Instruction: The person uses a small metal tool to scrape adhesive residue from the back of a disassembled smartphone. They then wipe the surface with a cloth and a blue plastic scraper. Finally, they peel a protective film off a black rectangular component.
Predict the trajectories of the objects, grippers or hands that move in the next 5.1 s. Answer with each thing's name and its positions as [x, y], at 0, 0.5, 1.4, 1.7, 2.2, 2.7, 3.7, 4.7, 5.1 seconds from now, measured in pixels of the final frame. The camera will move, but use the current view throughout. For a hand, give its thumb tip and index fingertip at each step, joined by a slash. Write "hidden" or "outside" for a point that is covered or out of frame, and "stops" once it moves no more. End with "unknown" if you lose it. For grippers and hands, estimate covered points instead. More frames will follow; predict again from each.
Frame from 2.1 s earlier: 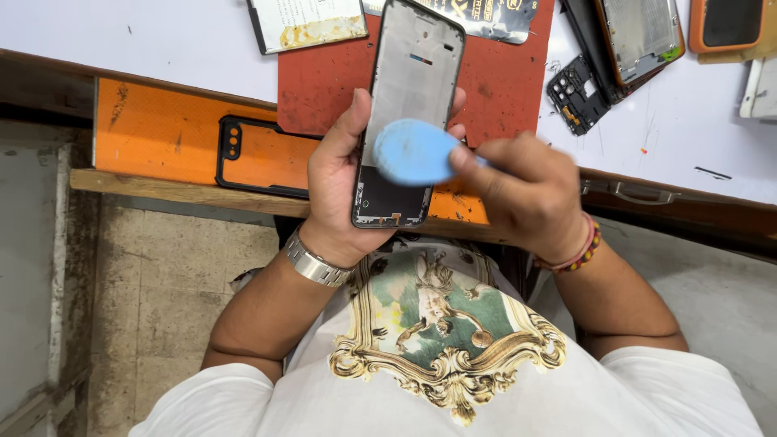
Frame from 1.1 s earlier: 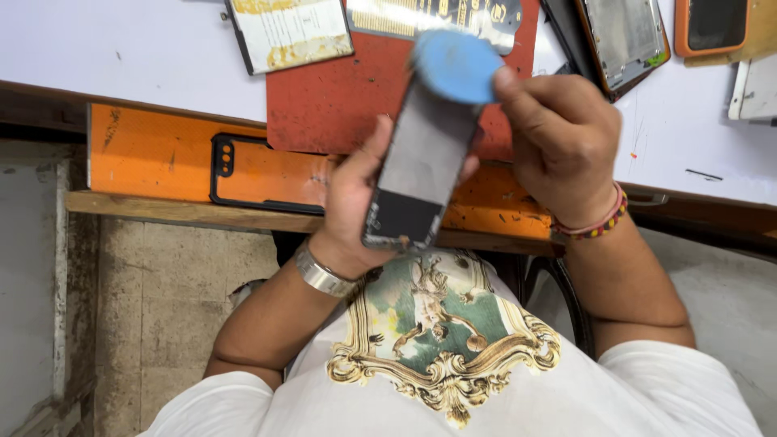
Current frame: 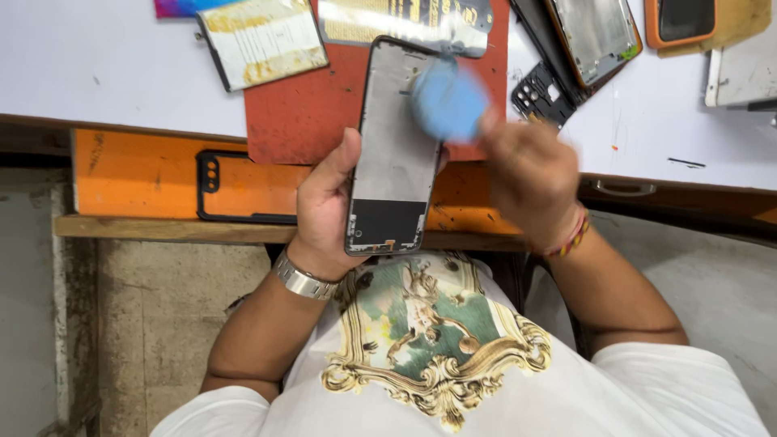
disassembled smartphone chassis: [397, 146] [372, 126] [373, 124] [378, 125] [384, 132] [381, 130] [396, 138] [309, 91] [310, 99]
blue plastic brush: [466, 114] [444, 240] [445, 200] [440, 209] stops
left hand: [338, 128]/[413, 129] [308, 106]/[392, 77] [341, 126]/[368, 83] [351, 127]/[373, 81] [368, 133]/[387, 86] [360, 126]/[380, 83] [404, 184]/[420, 128] [353, 138]/[346, 79] [428, 215]/[421, 122]
right hand: [493, 146]/[472, 125] [475, 248]/[449, 234] [472, 213]/[461, 196] [454, 162]/[448, 152] [422, 141]/[405, 135] [425, 139]/[412, 132] [563, 167]/[574, 157] [752, 39]/[768, 19] [604, 165]/[602, 134]

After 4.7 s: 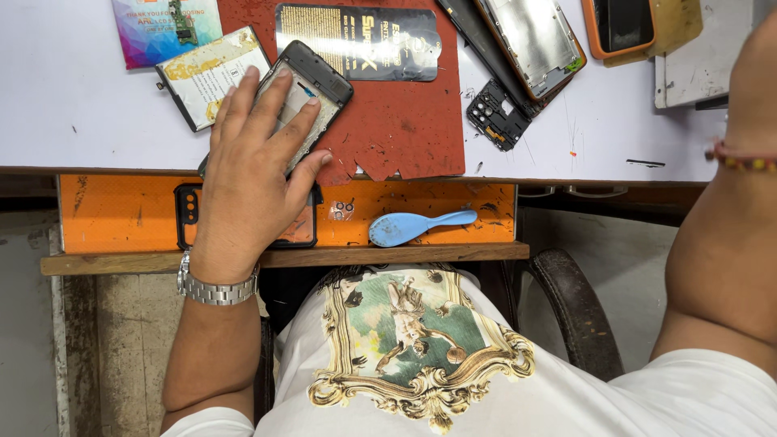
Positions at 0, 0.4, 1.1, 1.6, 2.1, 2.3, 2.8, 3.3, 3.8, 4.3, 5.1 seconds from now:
black phone display panel: hidden [534, 132] [426, 267] [428, 273] [430, 283] [433, 285] [437, 287] stops
left hand: [329, 162]/[318, 107] [400, 231]/[385, 143] [410, 291]/[440, 178] [427, 299]/[453, 199] [431, 306]/[457, 208] [435, 309]/[463, 212] [442, 304]/[474, 208] [442, 282]/[479, 199] [445, 244]/[481, 192] [452, 232]/[486, 191] [455, 231]/[485, 194]
right hand: [706, 39]/[718, 21] [572, 169]/[569, 140] [481, 245]/[482, 230] [446, 280]/[487, 297] [442, 283]/[488, 305] [447, 289]/[488, 311] [459, 288]/[491, 310] [466, 283]/[496, 292] [466, 253]/[488, 260] [475, 248]/[490, 251] [471, 269]/[483, 268]

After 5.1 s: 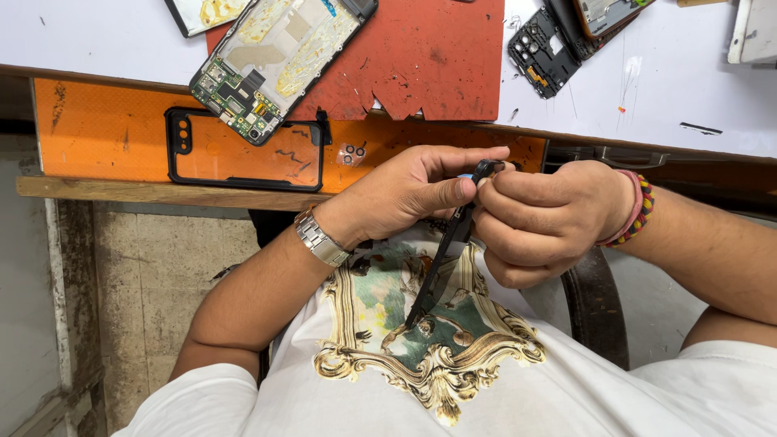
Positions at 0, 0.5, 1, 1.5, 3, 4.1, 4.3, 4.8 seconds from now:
black phone display panel: [449, 243] [449, 243] [447, 242] [448, 232] [440, 211] [457, 215] stops
left hand: [473, 189]/[509, 154] [467, 186]/[504, 151] [465, 191]/[501, 149] [448, 172]/[497, 139] [401, 120]/[490, 119] [429, 198]/[482, 139] [433, 204]/[484, 143] [442, 218]/[486, 146]
right hand: [486, 233]/[499, 232] [463, 289]/[473, 281] [449, 332]/[458, 318] [473, 228]/[501, 234] [523, 136]/[559, 138] [465, 205]/[516, 238] [463, 208]/[520, 231] [479, 197]/[545, 210]

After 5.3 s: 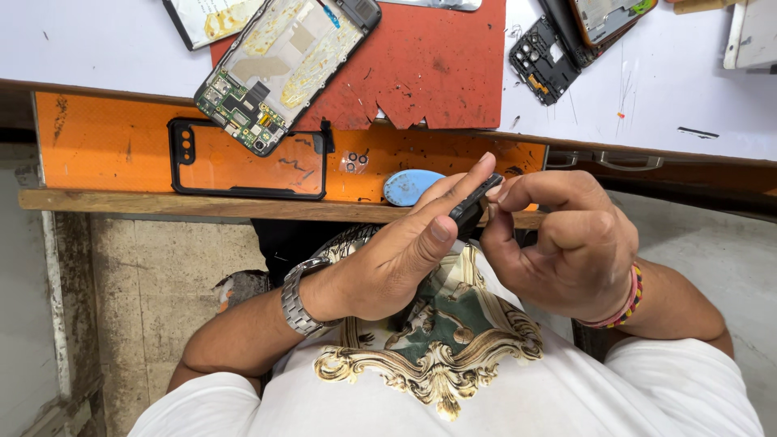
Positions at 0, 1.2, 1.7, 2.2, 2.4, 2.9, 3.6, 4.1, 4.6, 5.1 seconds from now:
black phone display panel: [461, 228] [442, 233] [418, 234] [422, 239] [428, 241] [444, 247] [456, 236] [466, 225] [480, 225] [485, 223]
black flexible sheet with gold print: hidden [413, 2] [462, 34] [555, 95] [602, 125] [547, 323] [523, 319] [504, 318] [524, 324] [522, 324]
left hand: [445, 226]/[488, 161] [415, 200]/[477, 143] [408, 172]/[471, 145] [424, 187]/[483, 165] [431, 190]/[487, 178] [440, 210]/[485, 184] [443, 211]/[487, 175] [442, 225]/[498, 173] [458, 212]/[509, 176] [468, 213]/[511, 179]
right hand: [488, 202]/[549, 218] [457, 28]/[472, 21] unknown

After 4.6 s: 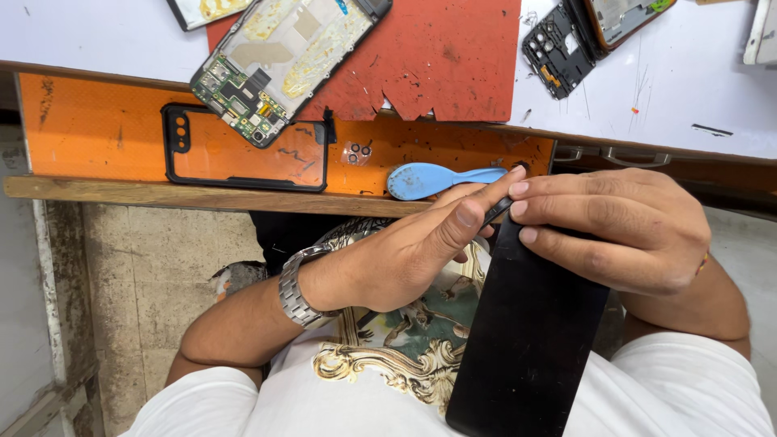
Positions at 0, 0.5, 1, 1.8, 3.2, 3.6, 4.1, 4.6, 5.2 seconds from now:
black phone display panel: [486, 222] [491, 219] [468, 184] [434, 132] [427, 147] [428, 144] [430, 157] [428, 176] [483, 118]
black flexible sheet with gold print: [529, 325] [528, 325] [517, 321] outside [605, 142] [589, 144] [580, 165] [520, 231] [491, 211]
left hand: [465, 209]/[516, 171] [474, 210]/[518, 174] [475, 216]/[505, 167] [436, 35]/[498, 61] [423, 58]/[487, 104] [426, 54]/[488, 102] [447, 73]/[492, 98] [462, 102]/[495, 82] [466, 110]/[500, 75]
right hand: [525, 241]/[524, 229] [530, 241]/[526, 230] [530, 229]/[515, 211] [526, 47]/[544, 23] [482, 72]/[522, 54] [486, 71]/[519, 52] [491, 107]/[514, 64] [506, 130]/[511, 89] [506, 135]/[504, 120]

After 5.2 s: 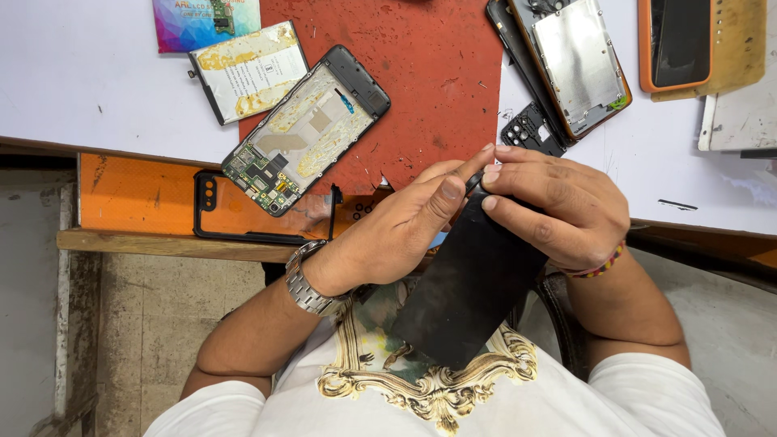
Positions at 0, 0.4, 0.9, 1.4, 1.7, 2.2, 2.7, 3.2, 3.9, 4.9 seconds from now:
black phone display panel: [471, 188] [477, 186] [453, 216] [431, 243] [420, 257] [409, 294] [407, 293] [402, 300] [396, 313] [393, 314]
black flexible sheet with gold print: [476, 273] [479, 268] [478, 274] [481, 288] [505, 313] [492, 350] [462, 362] [441, 370] [441, 379] [437, 385]
left hand: [453, 186]/[488, 149] [460, 189]/[487, 151] [462, 191]/[489, 154] [456, 183]/[487, 157] [464, 187]/[494, 174] [448, 222]/[478, 217] [439, 230]/[465, 220] [435, 247]/[465, 223] [444, 257]/[470, 229] [445, 248]/[468, 224]
right hand: [490, 206]/[488, 193] [499, 203]/[496, 194] [493, 203]/[491, 193] [484, 215]/[482, 204] [498, 228]/[494, 214] [474, 267]/[466, 257] [452, 293]/[438, 281] [436, 314]/[422, 303] [428, 330]/[414, 324] [434, 327]/[416, 316]

